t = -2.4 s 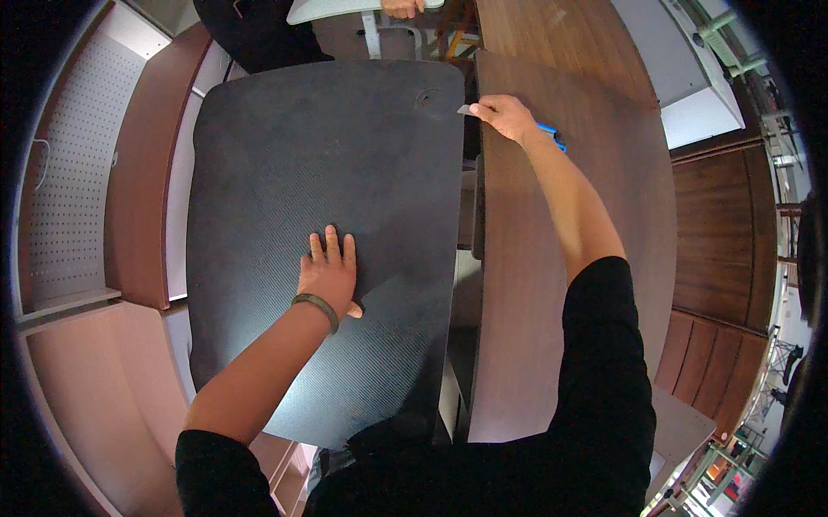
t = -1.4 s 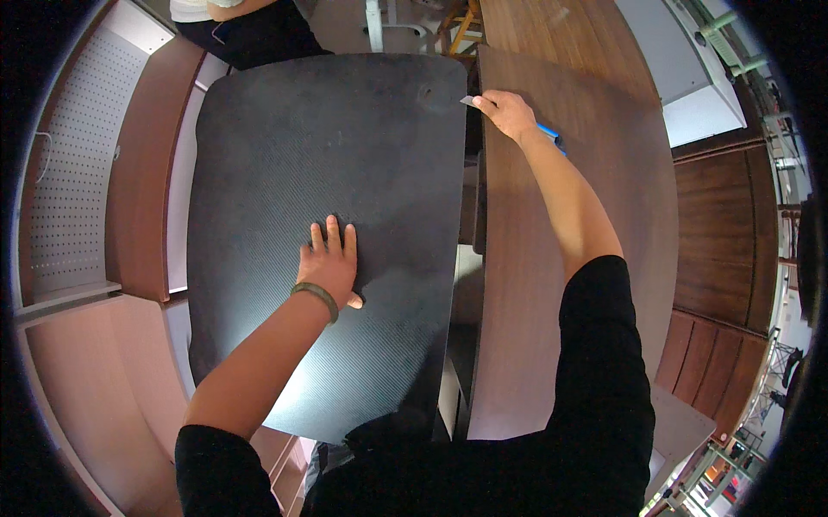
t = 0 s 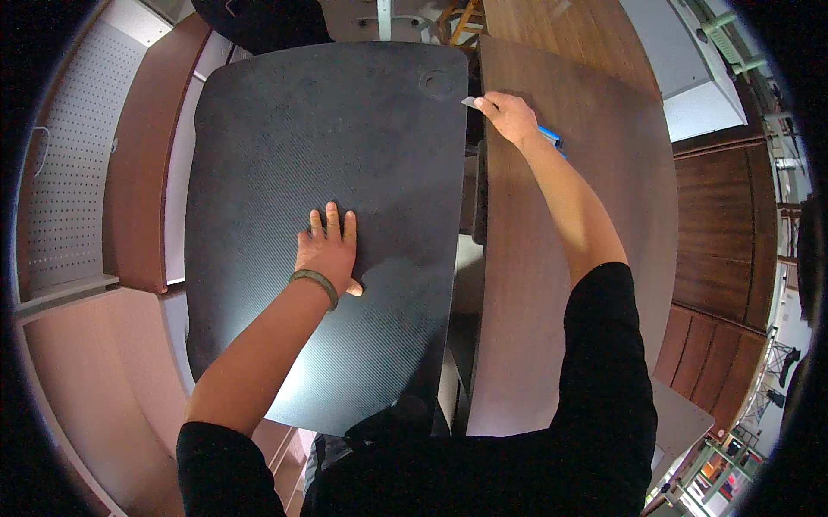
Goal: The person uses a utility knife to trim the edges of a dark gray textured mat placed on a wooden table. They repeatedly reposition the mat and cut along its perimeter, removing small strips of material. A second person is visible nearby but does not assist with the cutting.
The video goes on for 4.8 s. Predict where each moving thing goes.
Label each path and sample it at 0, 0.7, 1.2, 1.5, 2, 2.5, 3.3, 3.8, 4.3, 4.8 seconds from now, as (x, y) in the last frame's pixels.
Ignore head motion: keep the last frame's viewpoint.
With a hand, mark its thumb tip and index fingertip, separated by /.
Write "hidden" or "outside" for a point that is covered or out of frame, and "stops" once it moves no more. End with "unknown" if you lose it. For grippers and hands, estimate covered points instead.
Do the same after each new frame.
blue utility knife: (515, 120) (517, 148) (516, 168) (514, 179) (514, 199) (511, 225) (513, 222) (501, 255) (517, 271) (500, 304)
right hand: (476, 99)/(485, 106) (473, 128)/(486, 135) (472, 149)/(486, 155) (472, 160)/(484, 165) (470, 183)/(484, 183) (467, 214)/(482, 216) (473, 201)/(488, 206) (462, 237)/(481, 241) (473, 253)/(490, 256) (459, 297)/(475, 296)

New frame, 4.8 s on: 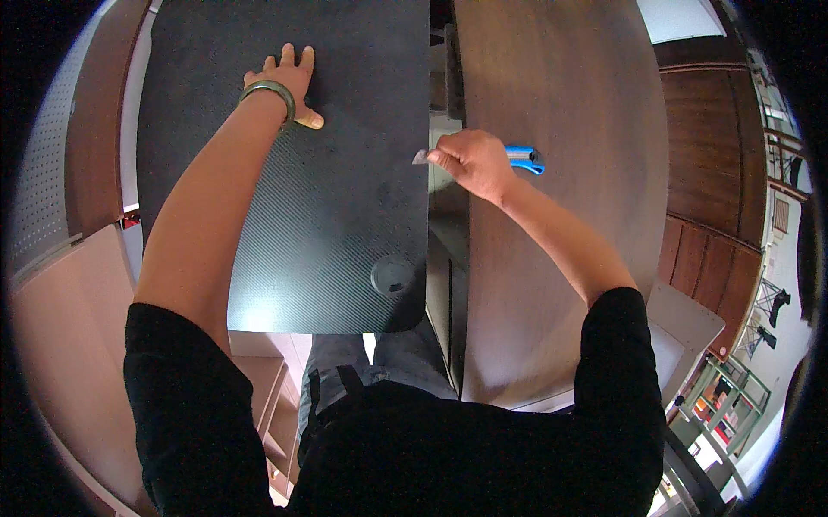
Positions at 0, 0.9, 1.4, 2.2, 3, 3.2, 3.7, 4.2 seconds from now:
blue utility knife: (481, 159) (481, 155) (512, 232) (537, 287) (532, 254) (527, 237) (505, 174) (490, 158)
right hand: (432, 153)/(451, 154) (434, 148)/(453, 151) (473, 208)/(484, 217) (542, 255)/(533, 255) (534, 215)/(524, 222) (529, 193)/(516, 204) (460, 150)/(478, 160) (445, 135)/(465, 144)

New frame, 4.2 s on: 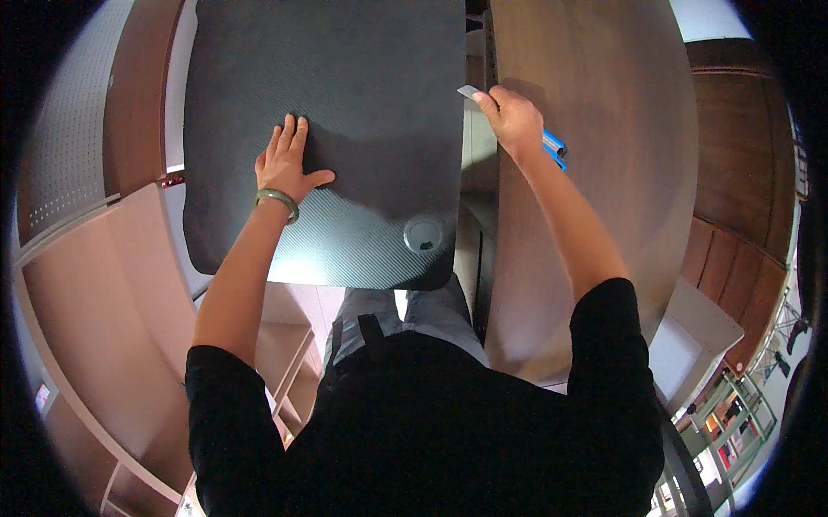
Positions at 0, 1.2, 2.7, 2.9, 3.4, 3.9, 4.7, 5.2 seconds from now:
blue utility knife: (516, 119) (514, 161) (510, 227) (509, 240) (513, 208) (502, 255) (506, 270) (518, 152)
left hand: (326, 178)/(302, 117) (327, 182)/(301, 121) (329, 177)/(304, 119) (329, 177)/(304, 118) (330, 180)/(306, 118) (325, 181)/(301, 119) (487, 193)/(480, 204) (444, 57)/(446, 21)
right hand: (476, 95)/(495, 106) (471, 144)/(491, 153) (468, 223)/(486, 223) (466, 241)/(484, 240) (471, 193)/(490, 199) (464, 259)/(475, 258) (480, 229)/(487, 228) (520, 102)/(506, 112)

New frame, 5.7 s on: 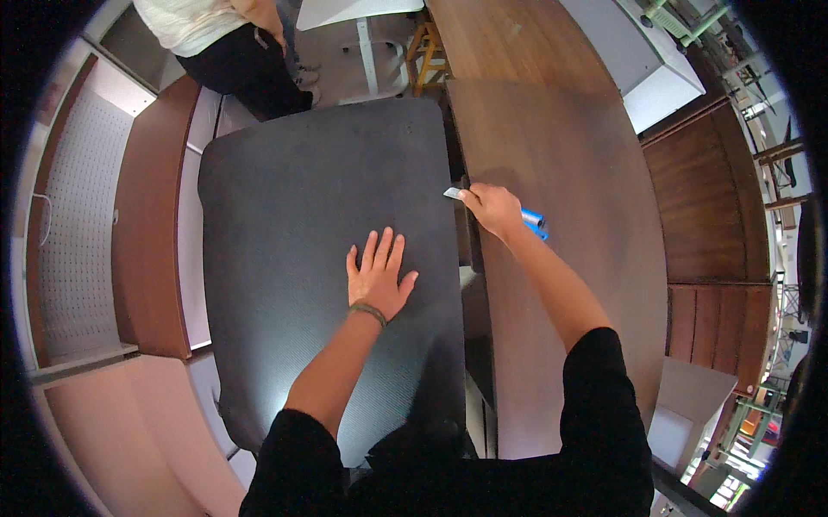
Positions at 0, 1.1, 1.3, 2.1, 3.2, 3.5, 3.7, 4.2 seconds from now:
blue utility knife: (498, 209) (482, 121) (483, 127) (486, 163) (484, 158) (487, 183) (492, 198) (501, 238)
right hand: (463, 192)/(475, 198) (444, 113)/(456, 121) (444, 119)/(456, 126) (449, 158)/(461, 162) (447, 148)/(459, 153) (451, 172)/(463, 178) (456, 189)/(468, 193) (469, 229)/(479, 231)

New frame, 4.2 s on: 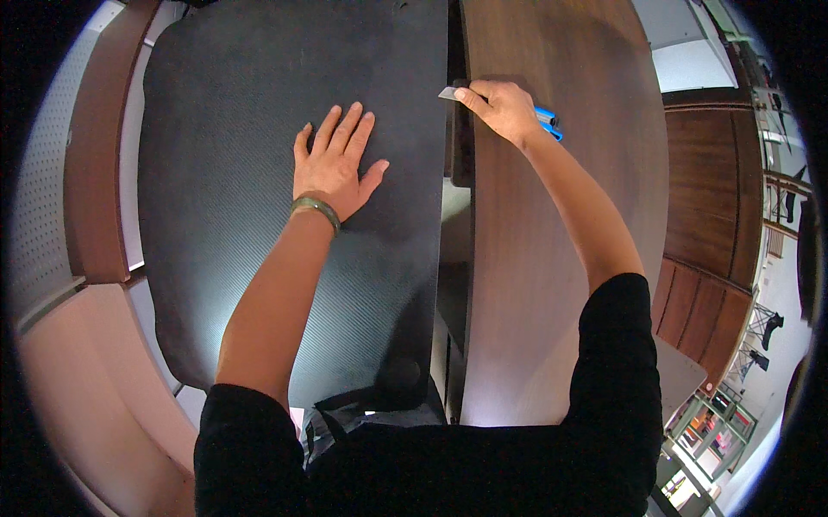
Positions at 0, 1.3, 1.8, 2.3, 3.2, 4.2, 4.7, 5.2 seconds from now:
blue utility knife: (503, 107) (534, 261) (537, 297) (542, 331) (525, 374) (456, 441) (425, 453) (434, 445)
dark gray textured desk: (296, 142) (296, 142) (296, 142) (296, 142) (296, 142) (296, 142) (348, 247) (351, 268)
right hand: (457, 92)/(472, 101) (494, 257)/(511, 255) (501, 297)/(517, 296) (508, 332)/(518, 327) (496, 370)/(508, 367) (441, 429)/(442, 422) (393, 435)/(407, 431) (404, 416)/(417, 418)

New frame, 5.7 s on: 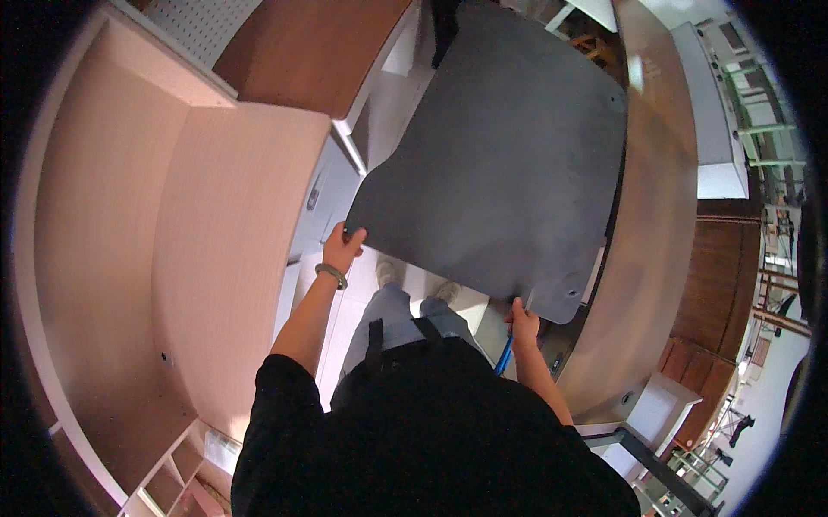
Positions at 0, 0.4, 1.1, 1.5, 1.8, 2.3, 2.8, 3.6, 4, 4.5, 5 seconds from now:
blue utility knife: (512, 340) (528, 349) (537, 357) (550, 329) (523, 242) (493, 102) (502, 81) (496, 94) (491, 103) (487, 124) (481, 136)
dark gray textured desk: (507, 168) (517, 173) (526, 175) (525, 183) (525, 179) (526, 164) stops
left hand: (359, 230)/(355, 229) (371, 257)/(373, 265) (397, 209)/(390, 219) (423, 175)/(410, 189) (436, 136)/(423, 155) (425, 183)/(418, 178) (402, 246)/(397, 237) (403, 245)/(399, 238) (402, 239)/(399, 232) (397, 237)/(393, 230) (376, 248)/(373, 246)
right hand: (517, 299)/(513, 310) (543, 313)/(536, 324) (552, 320)/(544, 334) (542, 284)/(543, 295) (507, 217)/(511, 225) (468, 82)/(480, 95) (469, 61)/(486, 68) (460, 77)/(477, 81) (455, 87)/(471, 90) (450, 108)/(464, 107) (443, 118)/(458, 117)

